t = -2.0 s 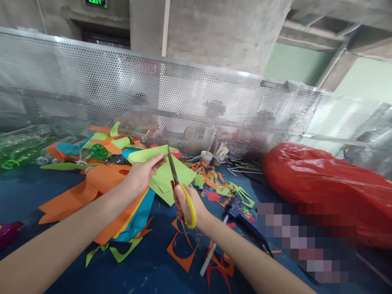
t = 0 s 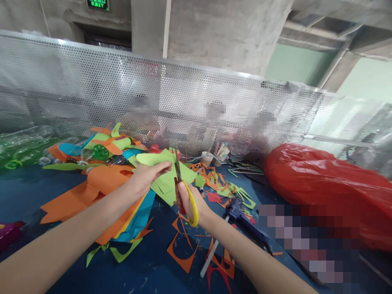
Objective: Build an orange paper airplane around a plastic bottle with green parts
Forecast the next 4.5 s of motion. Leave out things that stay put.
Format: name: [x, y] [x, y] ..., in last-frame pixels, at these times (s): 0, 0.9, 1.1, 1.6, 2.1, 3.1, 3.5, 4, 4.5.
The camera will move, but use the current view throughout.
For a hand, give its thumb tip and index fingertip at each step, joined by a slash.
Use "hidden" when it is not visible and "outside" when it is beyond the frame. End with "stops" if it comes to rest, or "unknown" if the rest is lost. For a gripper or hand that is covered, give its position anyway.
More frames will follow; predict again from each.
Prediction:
scissors with yellow and red handles: hidden [180, 185] [180, 185] [178, 186] [177, 187] [177, 187] [177, 187] [183, 180] [192, 171]
small rounded green paper piece: [154, 159] [154, 150] [154, 149] [152, 147] [153, 146] [160, 150] [160, 151] [165, 154] [169, 169]
left hand: [171, 162]/[170, 162] [167, 159]/[164, 162] [166, 159]/[162, 162] [164, 152]/[160, 161] [161, 151]/[158, 161] [167, 156]/[164, 166] [166, 156]/[163, 168] [171, 162]/[166, 173] [175, 179]/[175, 173]

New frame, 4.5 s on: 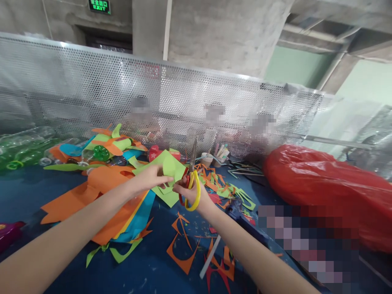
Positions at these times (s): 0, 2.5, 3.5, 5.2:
scissors with yellow and red handles: [192, 171] [178, 185] stops
small rounded green paper piece: [169, 170] [166, 155] [165, 154] [165, 159]
left hand: [175, 179]/[175, 174] [169, 159]/[167, 160] [168, 158]/[165, 162] [169, 163]/[167, 168]
right hand: [172, 185]/[184, 184] [174, 182]/[176, 199] [174, 184]/[180, 199] [174, 184]/[178, 202]

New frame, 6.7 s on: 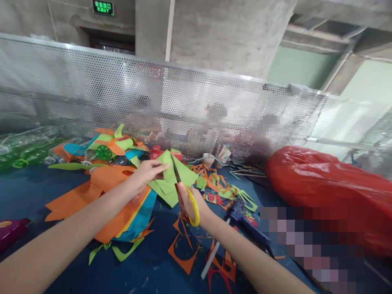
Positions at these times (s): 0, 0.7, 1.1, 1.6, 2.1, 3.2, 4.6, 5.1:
scissors with yellow and red handles: [181, 185] [191, 199] stops
small rounded green paper piece: [168, 167] [175, 177] [169, 183] [158, 197] [156, 204] [187, 181] hidden hidden
left hand: [173, 165]/[171, 168] [174, 179]/[173, 171] [168, 191]/[172, 186] [160, 209]/[164, 208] [160, 215]/[160, 217] [158, 221]/[159, 221] [165, 245]/[172, 243] [164, 242]/[171, 239]
right hand: [176, 181]/[179, 201] [187, 190]/[184, 178] [169, 192]/[173, 192] [158, 201]/[165, 198] [152, 210]/[160, 206] [181, 191]/[182, 183] [164, 197]/[167, 192] [181, 184]/[179, 184]

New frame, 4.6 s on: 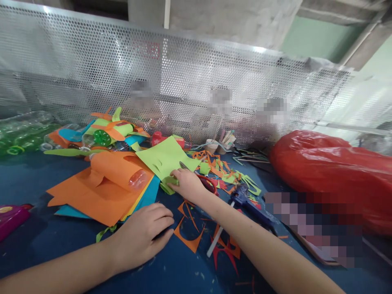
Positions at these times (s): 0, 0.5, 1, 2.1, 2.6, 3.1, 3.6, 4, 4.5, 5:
green paper strip with notched end: [168, 185] [168, 185] [175, 223] [182, 248] [181, 252] stops
purple marker: hidden hidden hidden [206, 189] [193, 221] [197, 227] [198, 230] [184, 212] stops
blue hot glue gun: [246, 203] [246, 203] [246, 203] [246, 203] [246, 203] [246, 203] [246, 203] [246, 203] [243, 199] [234, 190]
left hand: [172, 228]/[179, 226] [171, 225]/[178, 222] [175, 227]/[182, 221] [178, 247]/[183, 230] [176, 229]/[183, 223] [184, 234]/[189, 246] [188, 235]/[193, 243] [179, 219]/[181, 223] [181, 219]/[181, 225] [177, 221]/[182, 218]
right hand: [169, 182]/[172, 178] [187, 169]/[184, 169] [183, 242]/[186, 248] [221, 173]/[217, 185] [188, 214]/[192, 215] [187, 223]/[192, 223] [185, 234]/[193, 228] [195, 241]/[203, 247] [256, 204]/[248, 204] [230, 194]/[226, 190]

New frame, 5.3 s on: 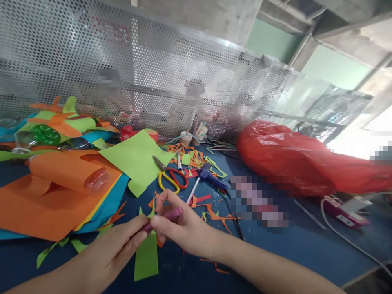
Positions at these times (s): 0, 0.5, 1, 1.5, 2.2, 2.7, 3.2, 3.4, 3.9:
green paper strip with notched end: [146, 250] [146, 250] [146, 250] [156, 247] [156, 247] [156, 247] [156, 247] [156, 247] [151, 244]
purple marker: [167, 217] [170, 234] [175, 200] [171, 217] [168, 220] [170, 217] [176, 214] [177, 213] [182, 200]
left hand: [149, 234]/[162, 226] [155, 247]/[163, 254] [141, 234]/[142, 236] [142, 273]/[152, 255] [143, 275]/[153, 254] [142, 272]/[152, 255] [143, 275]/[153, 254] [143, 276]/[152, 254] [146, 271]/[152, 248]
right hand: [149, 225]/[157, 214] [150, 232]/[164, 231] [179, 185]/[174, 195] [158, 210]/[167, 212] [156, 218]/[165, 220] [158, 213]/[167, 217] [166, 212]/[174, 213] [166, 210]/[175, 211] [171, 190]/[179, 198]

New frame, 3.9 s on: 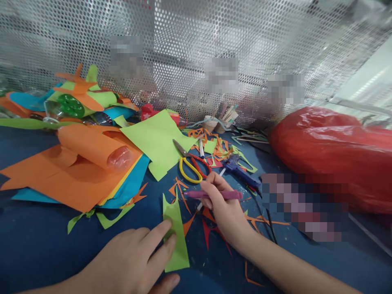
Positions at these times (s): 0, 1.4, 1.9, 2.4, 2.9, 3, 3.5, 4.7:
scissors with yellow and red handles: [189, 162] [189, 162] [189, 162] [189, 162] [189, 162] [189, 162] [189, 162] [212, 165]
green paper strip with notched end: [175, 236] [165, 228] [165, 228] [165, 228] [165, 228] [165, 228] [162, 226] [153, 189]
purple marker: [213, 195] [198, 203] [188, 209] [186, 215] [203, 177] [207, 171] [216, 173] [242, 182]
translucent marker cap: hidden [157, 201] [158, 212] [154, 220] [199, 163] [208, 147] hidden hidden
left hand: [172, 268]/[176, 240] [165, 204]/[165, 204] [162, 220]/[165, 212] [166, 225]/[167, 215] [165, 218]/[161, 199] [166, 220]/[159, 197] [167, 217]/[166, 191] [169, 171]/[167, 178]
right hand: [200, 181]/[208, 191] [194, 190]/[201, 200] [187, 199]/[193, 205] [191, 195]/[193, 208] [194, 191]/[195, 173] [192, 193]/[200, 171] [209, 175]/[214, 168] [198, 208]/[198, 195]

